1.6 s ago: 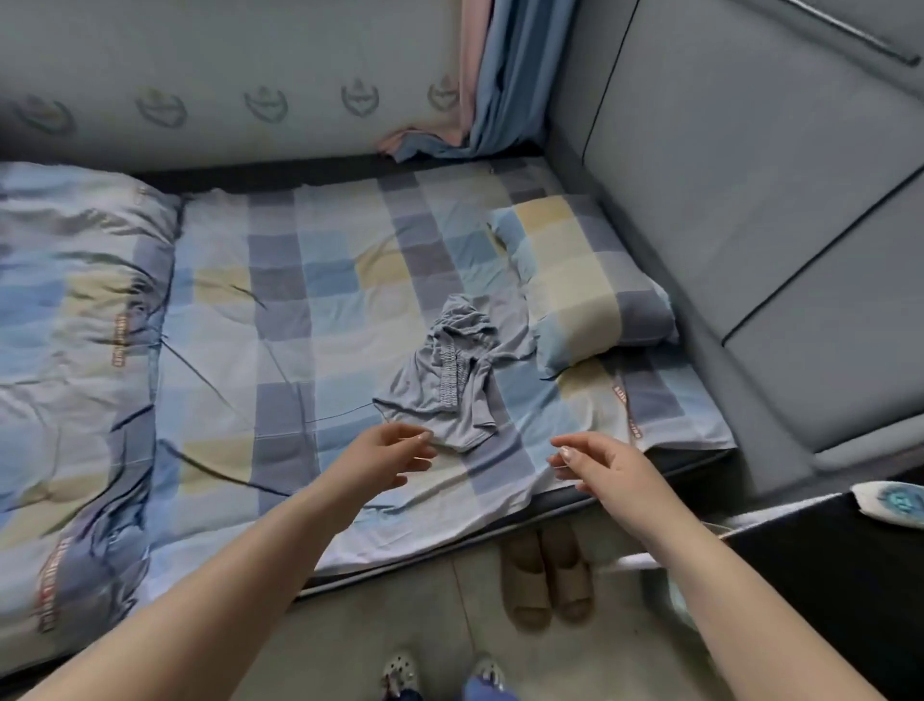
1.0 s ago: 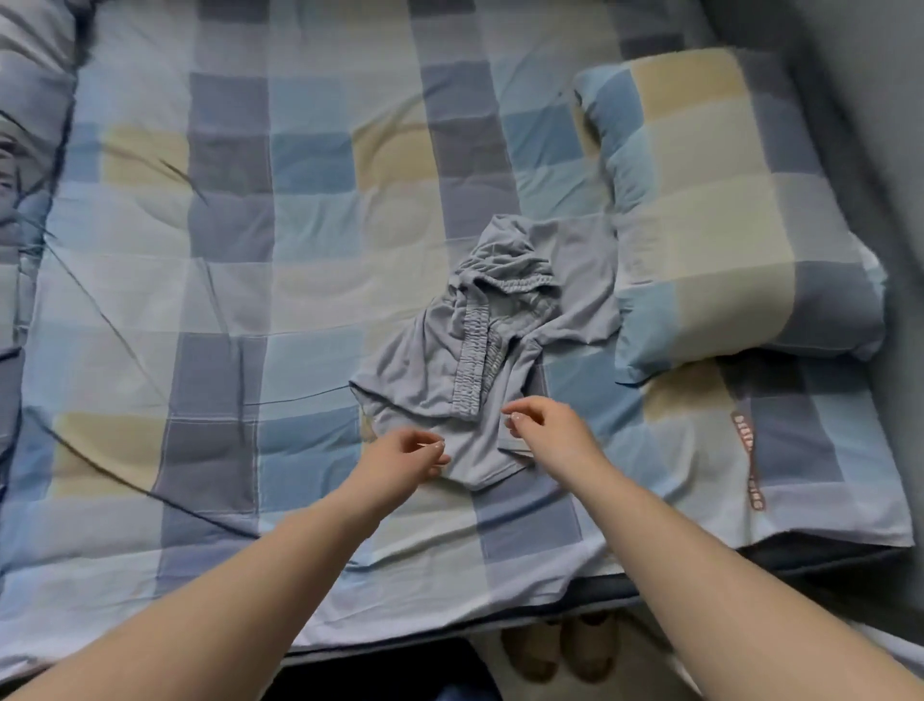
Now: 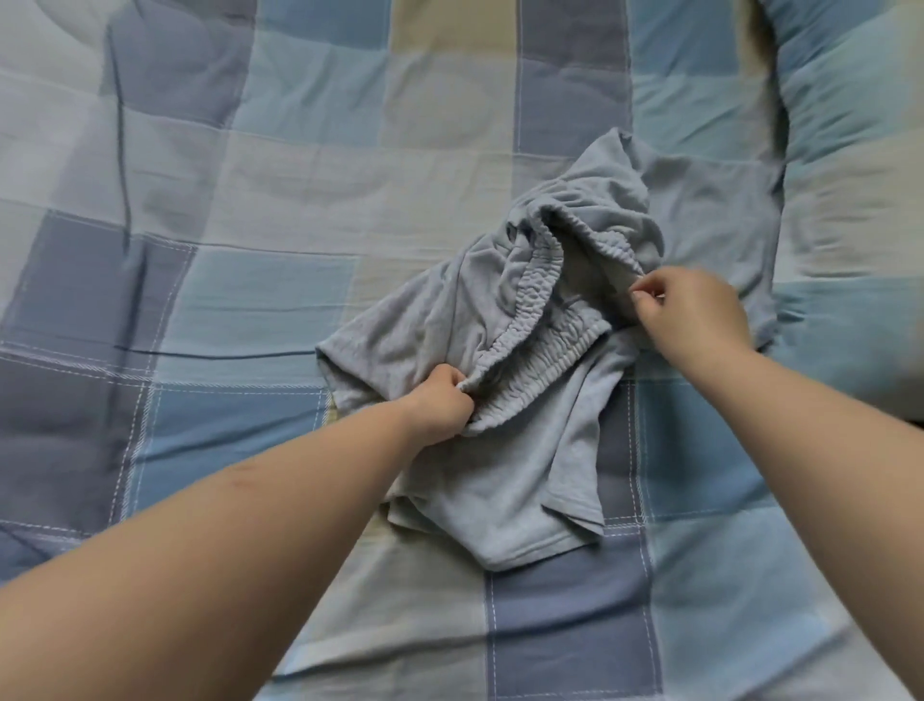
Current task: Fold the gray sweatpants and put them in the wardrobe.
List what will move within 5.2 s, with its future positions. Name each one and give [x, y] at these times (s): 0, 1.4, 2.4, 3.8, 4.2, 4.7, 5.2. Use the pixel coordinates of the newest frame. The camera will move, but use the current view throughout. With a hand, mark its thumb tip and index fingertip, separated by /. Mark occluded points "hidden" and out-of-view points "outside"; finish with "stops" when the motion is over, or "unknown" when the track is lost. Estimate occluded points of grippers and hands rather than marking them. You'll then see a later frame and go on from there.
gray sweatpant shorts: [546, 340] hidden hidden [254, 413] [254, 413] [255, 432] [253, 450]

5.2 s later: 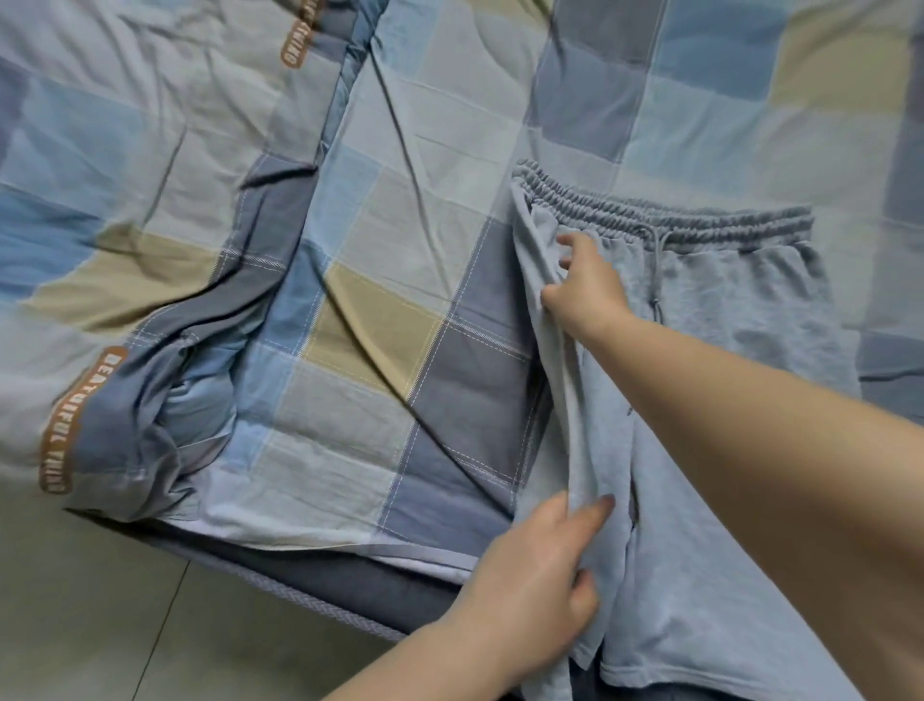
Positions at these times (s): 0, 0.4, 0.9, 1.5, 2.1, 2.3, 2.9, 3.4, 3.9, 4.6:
gray sweatpant shorts: [664, 448] [712, 435] [710, 419] [722, 427] [732, 458] [741, 470] [809, 409] [758, 320] [752, 318] [690, 528]
left hand: [587, 553]/[619, 475] [812, 597]/[844, 522] outside/[905, 564] [643, 608]/[624, 610] [638, 666]/[645, 687] [639, 674]/[644, 685] [687, 370]/[701, 376] [659, 238]/[605, 234] [665, 403]/[654, 401] [543, 628]/[533, 622]
right hand: [554, 283]/[557, 247] [780, 264]/[751, 243] [859, 450]/[869, 421] [877, 606]/[892, 651] [913, 681]/[898, 692] outside outside outside [856, 409]/[855, 405] [818, 696]/[823, 696]

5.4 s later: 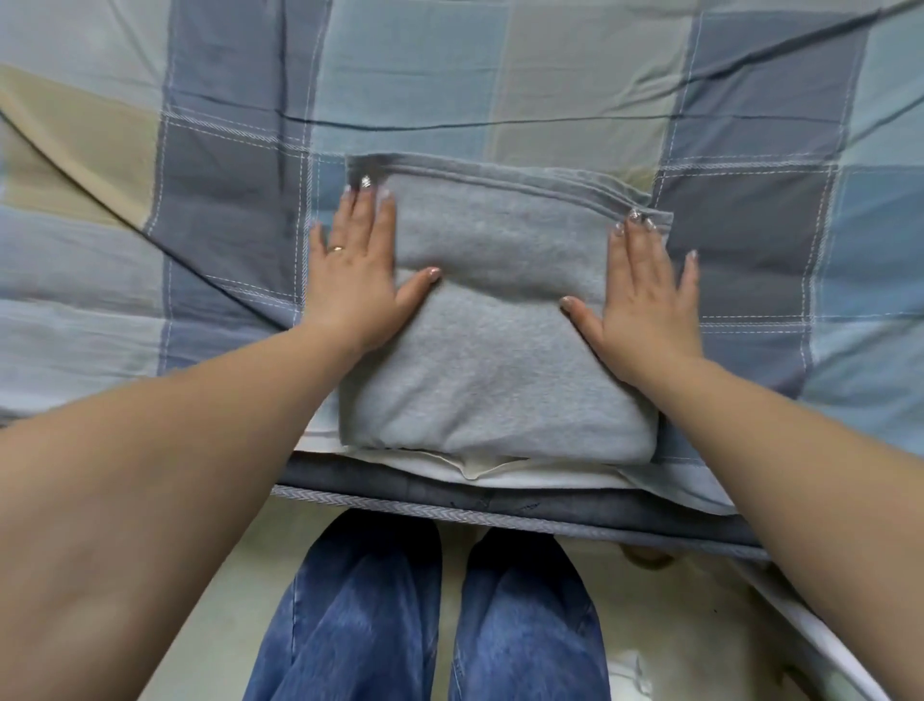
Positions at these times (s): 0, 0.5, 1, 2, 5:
left hand: [431, 269]/[383, 197] [428, 398]/[402, 336] [370, 304]/[331, 273] unknown
right hand: [566, 296]/[620, 227] [533, 400]/[540, 337] [630, 326]/[641, 295] unknown

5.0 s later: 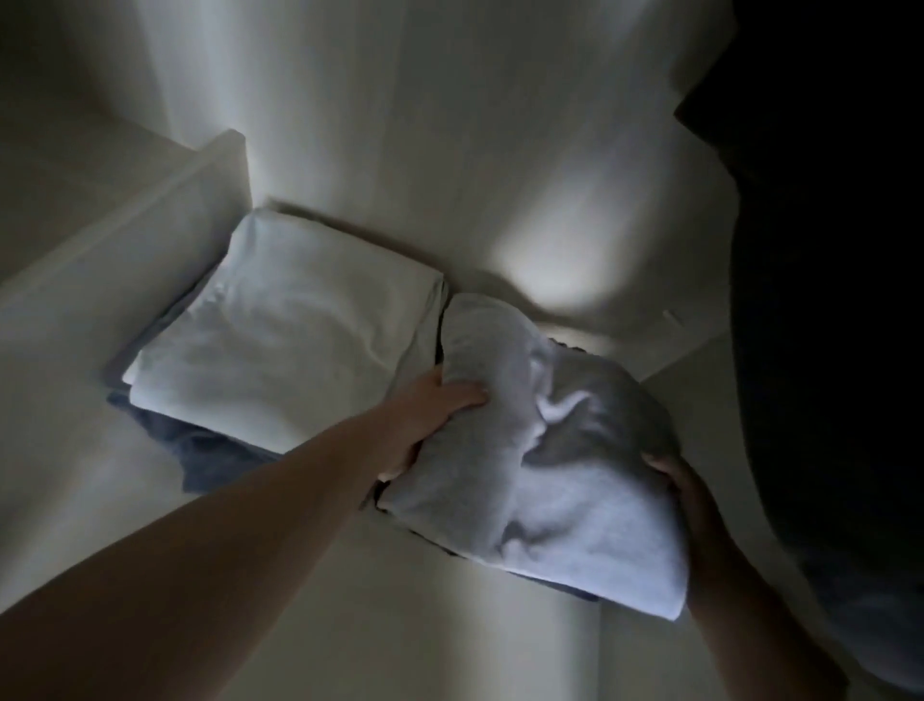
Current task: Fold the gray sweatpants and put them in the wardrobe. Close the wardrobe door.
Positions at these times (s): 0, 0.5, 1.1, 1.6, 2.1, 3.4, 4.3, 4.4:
gray sweatpant shorts: [541, 463] [539, 433] [536, 453] [529, 498] [529, 498] hidden hidden hidden
left hand: [494, 388]/[490, 380] [486, 445]/[445, 380] [443, 485]/[445, 459] [265, 565]/[289, 552] unknown

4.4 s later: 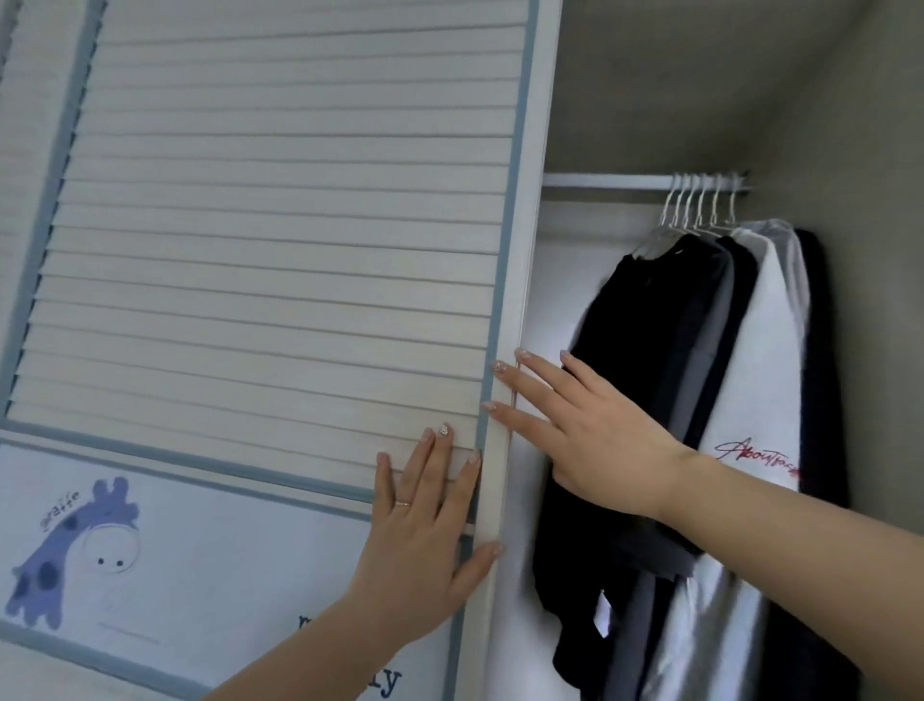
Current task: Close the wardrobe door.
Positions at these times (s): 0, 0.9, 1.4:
white sliding wardrobe door: [271, 354] [471, 389] [517, 388]
left hand: [498, 534]/[470, 456] [798, 636]/[752, 532] [893, 662]/[836, 550]
right hand: [569, 456]/[499, 396] [872, 511]/[816, 434] outside/[915, 451]

